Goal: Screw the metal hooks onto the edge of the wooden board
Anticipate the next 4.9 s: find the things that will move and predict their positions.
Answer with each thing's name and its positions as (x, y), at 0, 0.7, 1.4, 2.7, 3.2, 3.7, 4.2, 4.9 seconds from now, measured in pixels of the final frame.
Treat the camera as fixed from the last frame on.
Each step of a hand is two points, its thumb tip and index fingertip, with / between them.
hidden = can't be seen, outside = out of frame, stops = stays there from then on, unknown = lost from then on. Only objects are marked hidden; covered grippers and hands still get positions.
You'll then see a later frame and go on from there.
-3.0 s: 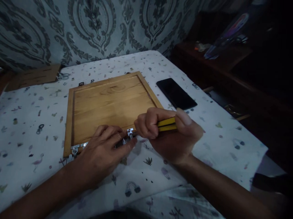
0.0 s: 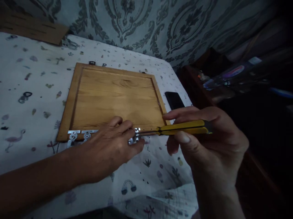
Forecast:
yellow and black screwdriver: (176, 129) (176, 130) (186, 126) (174, 121) (173, 123) (173, 123) stops
right hand: (174, 130)/(180, 124) (164, 132)/(175, 125) (175, 126)/(182, 117) (165, 122)/(175, 116) (163, 125)/(176, 121) (165, 125)/(177, 121) (165, 124)/(174, 121) (175, 126)/(178, 106)

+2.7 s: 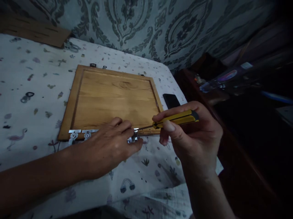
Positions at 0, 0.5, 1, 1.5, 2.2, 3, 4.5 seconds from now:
yellow and black screwdriver: (170, 120) (169, 122) (169, 122) (170, 122) (169, 120) (166, 122) (175, 125)
right hand: (161, 121)/(171, 116) (160, 124)/(172, 120) (162, 124)/(173, 120) (161, 123)/(170, 120) (171, 124)/(173, 107) (155, 124)/(160, 115) (162, 125)/(166, 119)

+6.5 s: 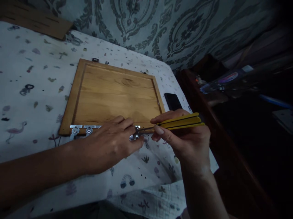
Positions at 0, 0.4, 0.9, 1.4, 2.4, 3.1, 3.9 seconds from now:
yellow and black screwdriver: (174, 123) (177, 123) (176, 128) (184, 123) (174, 120) (171, 121) (175, 125)
right hand: (152, 126)/(158, 122) (166, 124)/(170, 109) (171, 128)/(174, 121) (181, 118)/(186, 116) (166, 118)/(175, 112) (157, 120)/(165, 117) (169, 121)/(172, 119)

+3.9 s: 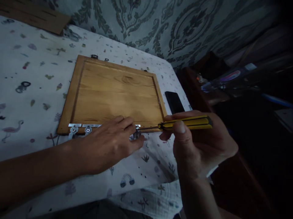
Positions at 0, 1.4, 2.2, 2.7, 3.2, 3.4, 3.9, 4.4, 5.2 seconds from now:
yellow and black screwdriver: (178, 124) (176, 126) (182, 122) (177, 121) (179, 123) (178, 124) (176, 124) (195, 124) (179, 123)
right hand: (171, 121)/(174, 118) (158, 127)/(167, 123) (169, 117)/(172, 119) (163, 120)/(167, 116) (181, 122)/(180, 108) (180, 132)/(180, 116) (163, 125)/(175, 117) (189, 123)/(189, 112) (173, 124)/(178, 115)

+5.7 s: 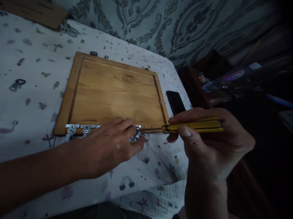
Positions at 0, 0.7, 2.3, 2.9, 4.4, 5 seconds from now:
yellow and black screwdriver: (184, 127) (183, 135) (189, 124) (182, 125) (190, 132) (182, 130)
right hand: (174, 126)/(184, 119) (175, 140)/(175, 129) (173, 125)/(181, 118) (167, 126)/(172, 120) (174, 130)/(176, 123) (166, 130)/(172, 124)

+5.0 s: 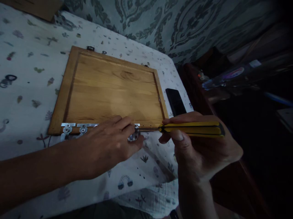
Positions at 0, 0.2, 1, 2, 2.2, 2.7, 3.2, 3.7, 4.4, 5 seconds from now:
yellow and black screwdriver: (183, 128) (183, 129) (183, 128) (184, 127) (180, 132) (180, 124) (180, 131) (178, 120) (177, 123) (176, 121)
right hand: (166, 128)/(173, 122) (164, 128)/(173, 123) (161, 131)/(168, 129) (164, 126)/(169, 122) (158, 129)/(167, 126) (158, 125)/(165, 114) (161, 135)/(167, 122) (155, 123)/(163, 119) (159, 125)/(165, 124) (165, 124)/(164, 126)

